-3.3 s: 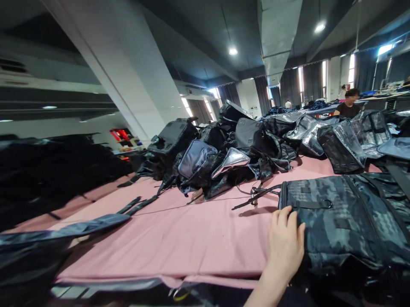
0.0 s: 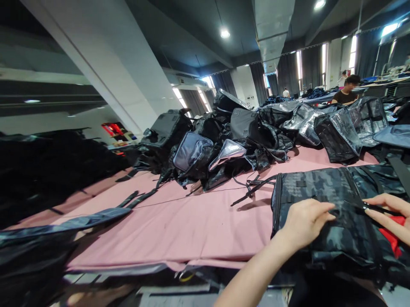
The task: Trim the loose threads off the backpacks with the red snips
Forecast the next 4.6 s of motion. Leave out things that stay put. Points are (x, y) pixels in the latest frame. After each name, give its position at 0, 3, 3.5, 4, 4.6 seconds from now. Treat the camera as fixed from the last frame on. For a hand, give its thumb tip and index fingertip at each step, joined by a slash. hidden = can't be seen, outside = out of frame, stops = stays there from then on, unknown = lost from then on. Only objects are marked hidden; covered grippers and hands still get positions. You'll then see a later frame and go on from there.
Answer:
camouflage backpack: (349, 217) (364, 200) (390, 208) (330, 248) (322, 246)
red thread snips: (386, 219) (377, 241) outside (334, 222) (316, 218)
right hand: (370, 217)/(366, 207) (370, 240)/(361, 229) outside (323, 196)/(320, 199) (309, 204)/(308, 202)

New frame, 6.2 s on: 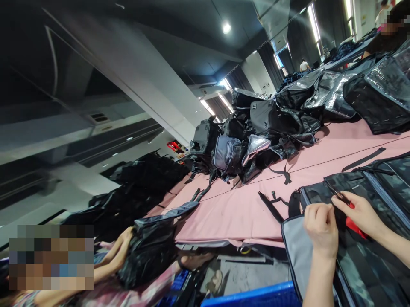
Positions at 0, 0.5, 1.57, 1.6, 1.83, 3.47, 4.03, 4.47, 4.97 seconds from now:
camouflage backpack: (362, 235) (361, 233) (367, 234) (368, 234) (369, 232) (401, 237) (389, 220) (381, 214) (381, 214)
red thread snips: (350, 214) (354, 212) (362, 198) (362, 198) (357, 194) outside outside outside outside
left hand: (328, 209)/(335, 211) (316, 201)/(319, 210) (329, 179)/(330, 183) (328, 178)/(330, 183) (325, 180)/(327, 184) (337, 272)/(326, 250) (366, 268)/(375, 272) (354, 257)/(359, 272) (361, 264)/(371, 282)
right hand: (332, 199)/(332, 202) (342, 197)/(335, 195) (352, 190)/(352, 186) (352, 190)/(352, 186) (350, 190)/(348, 186) outside outside/(393, 265) outside/(405, 264) (396, 279)/(385, 266)

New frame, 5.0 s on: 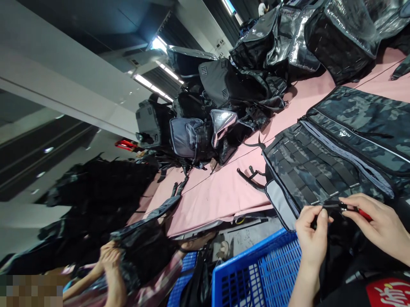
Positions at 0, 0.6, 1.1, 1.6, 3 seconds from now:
camouflage backpack: (340, 162) (339, 162) (339, 160) (338, 160) (335, 155)
red thread snips: (360, 212) (370, 212) (369, 211) (371, 212) (384, 210)
left hand: (323, 209)/(331, 220) (325, 214)/(331, 217) (328, 216)/(334, 213) (330, 215)/(335, 212) (340, 220)/(342, 218)
right hand: (350, 211)/(342, 204) (356, 210)/(350, 203) (367, 212)/(358, 205) (373, 215)/(361, 206) (370, 209)/(360, 205)

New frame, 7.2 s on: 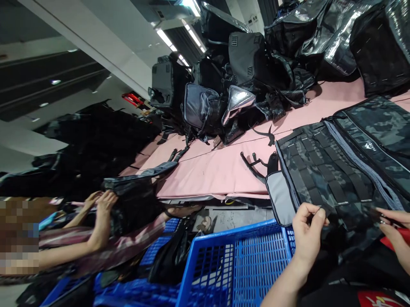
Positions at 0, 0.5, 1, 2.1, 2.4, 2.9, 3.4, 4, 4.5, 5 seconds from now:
camouflage backpack: (346, 166) (358, 167) (366, 172) (362, 172) (363, 171) (365, 172) (359, 172) (345, 150) (336, 152) (327, 152)
red thread snips: hidden (371, 242) outside (395, 227) (397, 230) outside outside (385, 237) (379, 226) (339, 201)
left hand: (324, 209)/(320, 219) (337, 221)/(338, 233) (340, 220)/(346, 220) (368, 183)/(366, 182) (385, 190)/(377, 189) (369, 186)/(369, 190) (303, 211)/(323, 204) (304, 182)/(306, 179) (317, 187)/(316, 188) (305, 188)/(309, 193)

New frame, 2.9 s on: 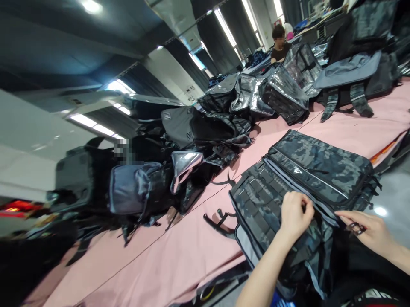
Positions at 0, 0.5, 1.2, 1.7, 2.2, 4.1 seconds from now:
camouflage backpack: (301, 192) (300, 192) (283, 179) (277, 184) (269, 189) (260, 189)
red thread snips: (356, 229) (392, 190) (344, 240) (327, 237) (292, 232) (282, 220)
left hand: (307, 204)/(309, 207) (273, 259)/(285, 240) (265, 224)/(267, 219) (279, 222)/(279, 223) (269, 230)/(274, 233) (253, 221)/(254, 222)
right hand: (347, 219)/(339, 215) (378, 173)/(373, 175) (331, 242)/(330, 235) (317, 240)/(315, 226) (288, 234)/(285, 224) (272, 223)/(271, 214)

